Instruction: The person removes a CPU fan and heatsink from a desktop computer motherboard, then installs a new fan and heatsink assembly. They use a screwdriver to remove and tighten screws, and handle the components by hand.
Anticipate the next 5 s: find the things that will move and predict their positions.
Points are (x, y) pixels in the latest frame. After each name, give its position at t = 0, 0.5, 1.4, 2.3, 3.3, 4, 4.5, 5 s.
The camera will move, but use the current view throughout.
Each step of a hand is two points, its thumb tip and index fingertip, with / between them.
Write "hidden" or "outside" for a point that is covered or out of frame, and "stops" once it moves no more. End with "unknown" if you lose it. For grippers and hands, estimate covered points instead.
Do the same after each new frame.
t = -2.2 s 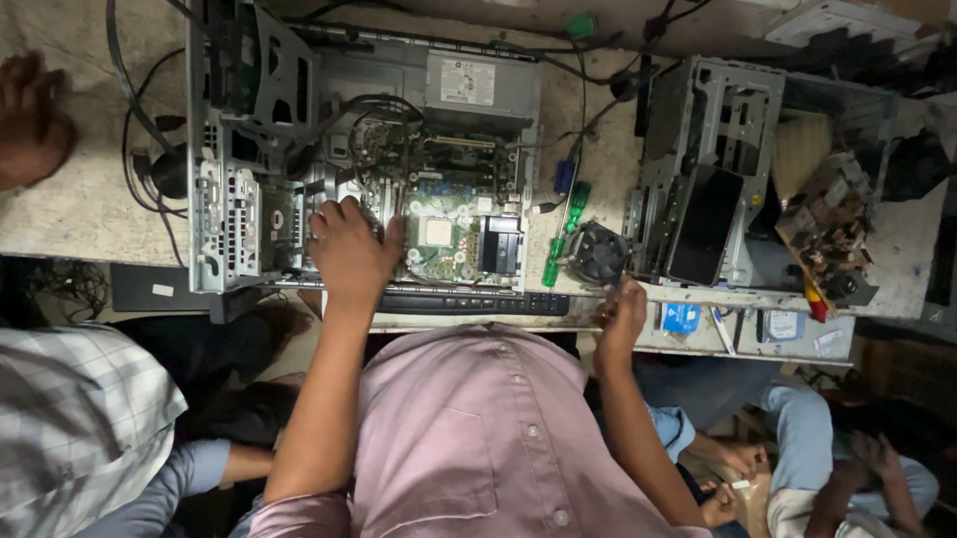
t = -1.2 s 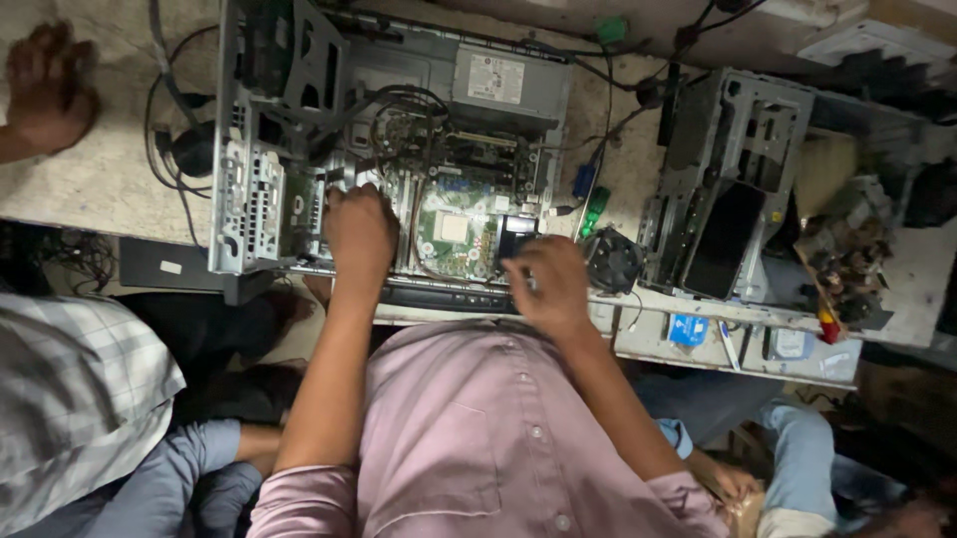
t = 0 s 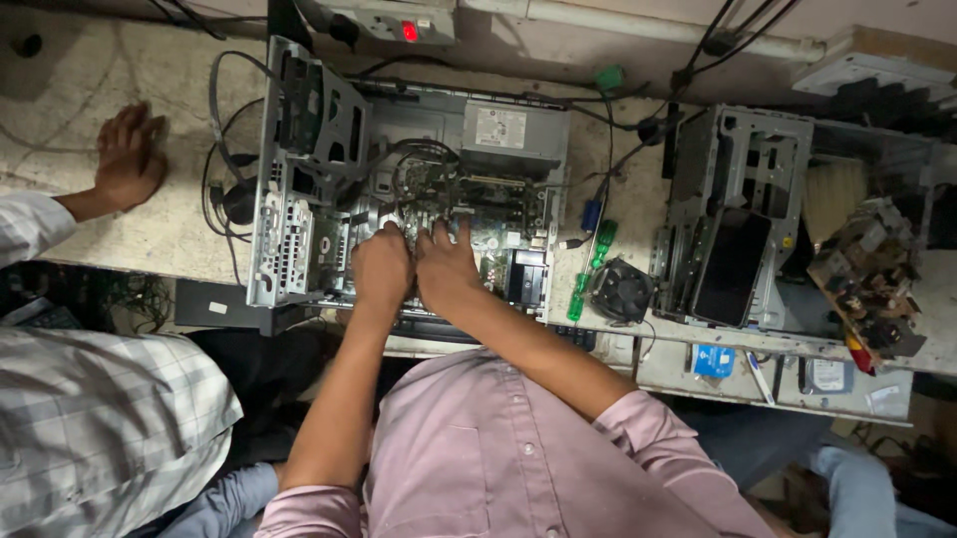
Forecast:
right hand: (424, 273)/(422, 246) (425, 280)/(422, 248) (420, 292)/(421, 248) (420, 294)/(423, 255) unknown

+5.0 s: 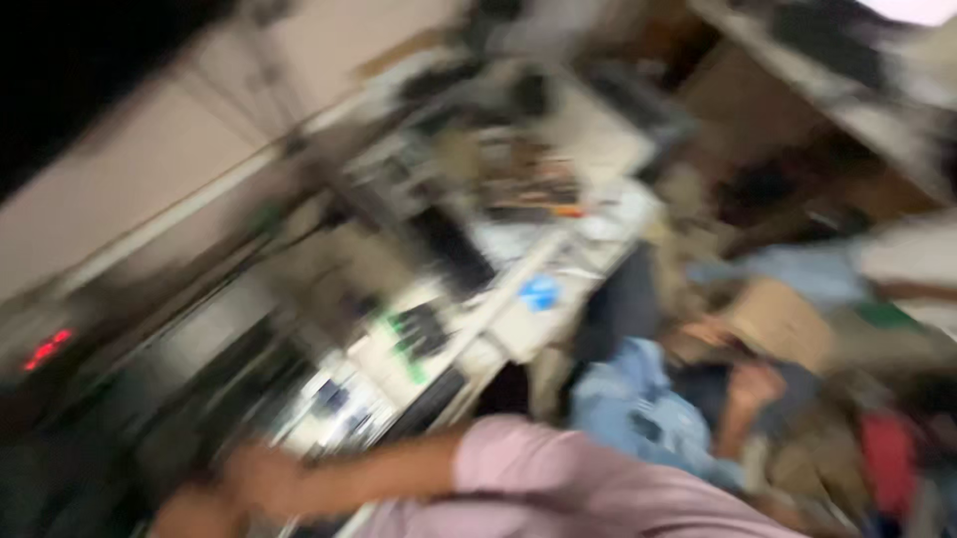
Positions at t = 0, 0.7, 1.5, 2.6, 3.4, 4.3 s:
black plastic fan shroud: (347, 400) (347, 400) (347, 400) (336, 404) (357, 377) (362, 376)
right hand: (241, 515)/(224, 513) (268, 501)/(263, 488) (253, 486)/(229, 475) (332, 372)/(337, 342) (380, 377)/(373, 339) (342, 464)/(325, 456)

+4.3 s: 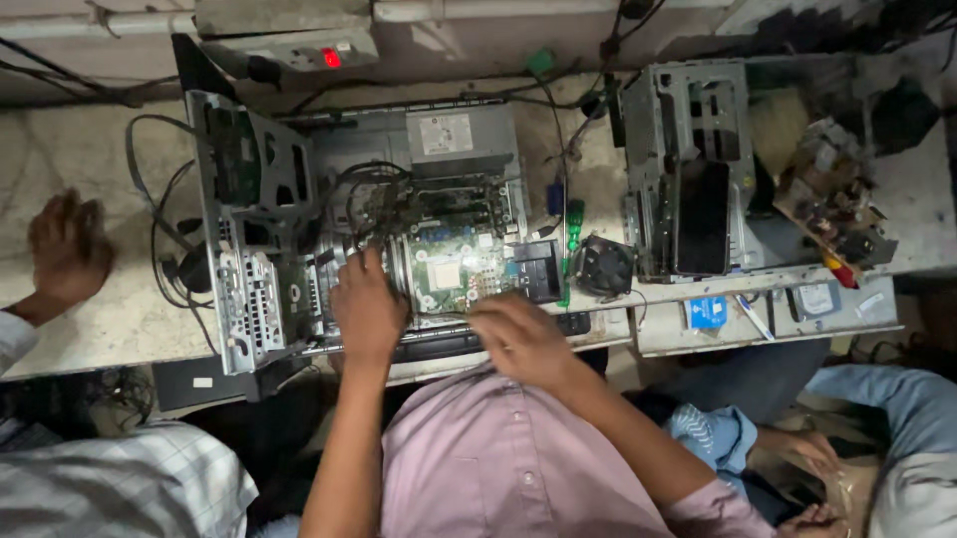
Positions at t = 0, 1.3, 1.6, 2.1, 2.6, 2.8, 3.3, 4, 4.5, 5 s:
left hand: (397, 294)/(370, 254) (382, 253)/(357, 255) (390, 263)/(364, 259) (378, 257)/(363, 255) (384, 249)/(365, 240) (386, 247)/(368, 236) (388, 245)/(399, 246) (383, 239)/(388, 248) (375, 245)/(382, 257) (390, 242)/(374, 260)
right hand: (483, 332)/(479, 317) (413, 325)/(425, 284) (401, 330)/(412, 291) (408, 331)/(403, 287) (411, 329)/(407, 289) (410, 329)/(407, 289) (411, 331)/(407, 284) (552, 339)/(558, 352) (546, 311)/(551, 290) (541, 252)/(532, 245)

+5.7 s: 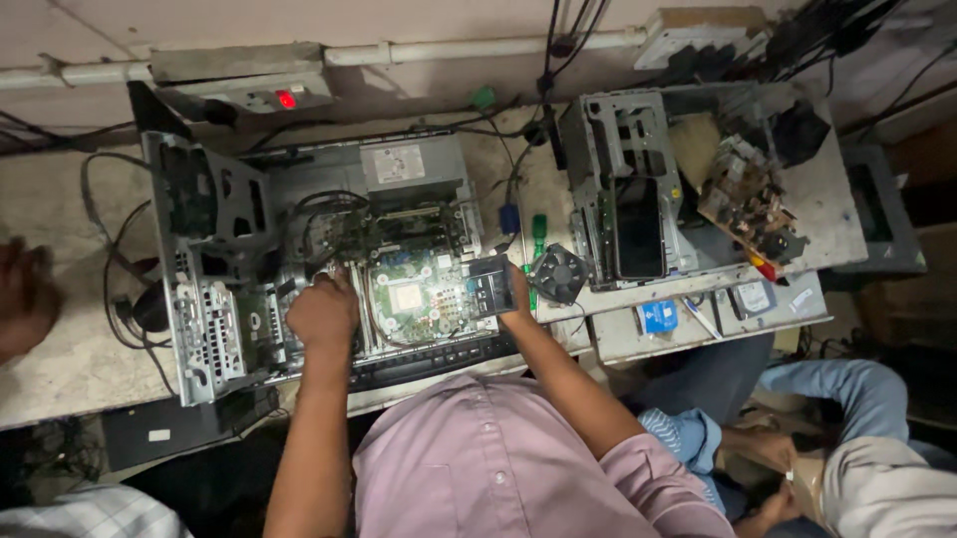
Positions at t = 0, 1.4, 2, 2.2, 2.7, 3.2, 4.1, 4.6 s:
black plastic fan shroud: (489, 285) (468, 280) stops
hinged metal drive cage: (206, 266) (206, 266) (206, 266) (199, 251) (254, 239) (227, 246) (233, 239) (244, 246)
black Acer keyboard: (153, 111) (153, 111) (140, 263) (125, 258) stops
left hand: (341, 263)/(327, 285) (250, 422)/(235, 412) (154, 362)/(144, 352) (194, 338)/(172, 317) (211, 309)/(205, 291) (189, 280)/(188, 267) (204, 281)/(208, 271) (187, 294)/(189, 274)
right hand: (481, 256)/(471, 253) (310, 364)/(311, 359) (307, 364)/(307, 356) (320, 362)/(319, 355) (370, 358)/(367, 339) (309, 357)/(322, 341) (295, 354)/(311, 335) (303, 354)/(311, 331)

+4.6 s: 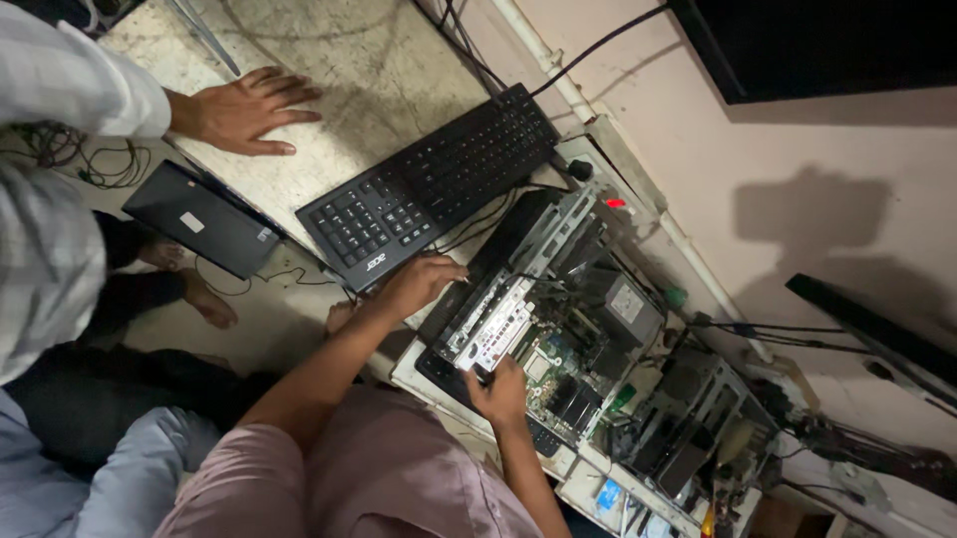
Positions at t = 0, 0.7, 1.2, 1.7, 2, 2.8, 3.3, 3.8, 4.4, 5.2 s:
hinged metal drive cage: (520, 284) (523, 291) (524, 291) (521, 296) (521, 293) (527, 299) stops
right hand: (463, 363)/(477, 351) (455, 361)/(481, 361) (454, 366)/(478, 358) (444, 370)/(466, 358) (441, 371)/(464, 358) (446, 371)/(470, 360) stops

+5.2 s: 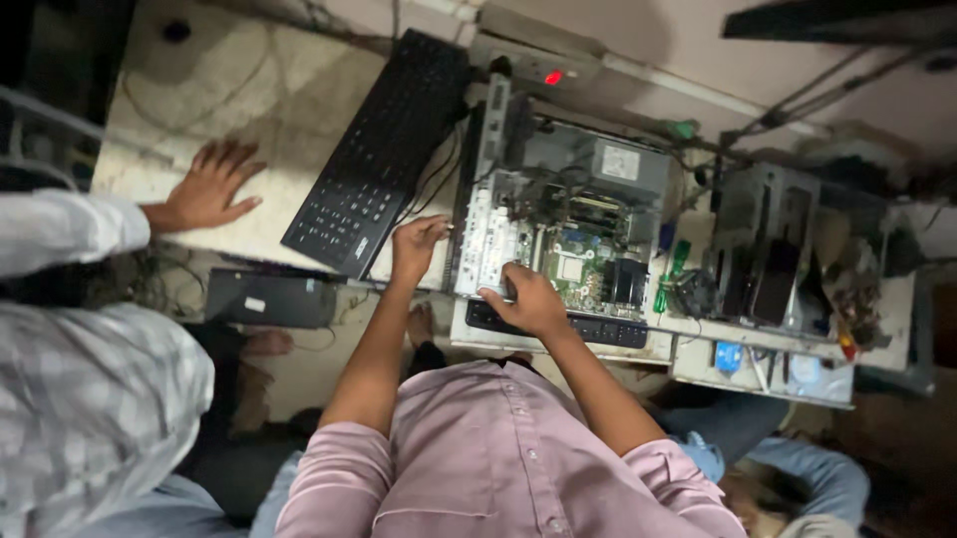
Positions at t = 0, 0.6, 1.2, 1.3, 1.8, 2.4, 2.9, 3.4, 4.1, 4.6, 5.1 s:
left hand: (456, 205)/(459, 197) (430, 215)/(445, 196) (432, 212)/(445, 191) (433, 212)/(448, 191) (446, 205)/(455, 190) (456, 195)/(461, 183) (452, 197)/(454, 187) (446, 201)/(450, 190) (448, 204)/(456, 191) (445, 208)/(462, 193) (454, 204)/(464, 195)

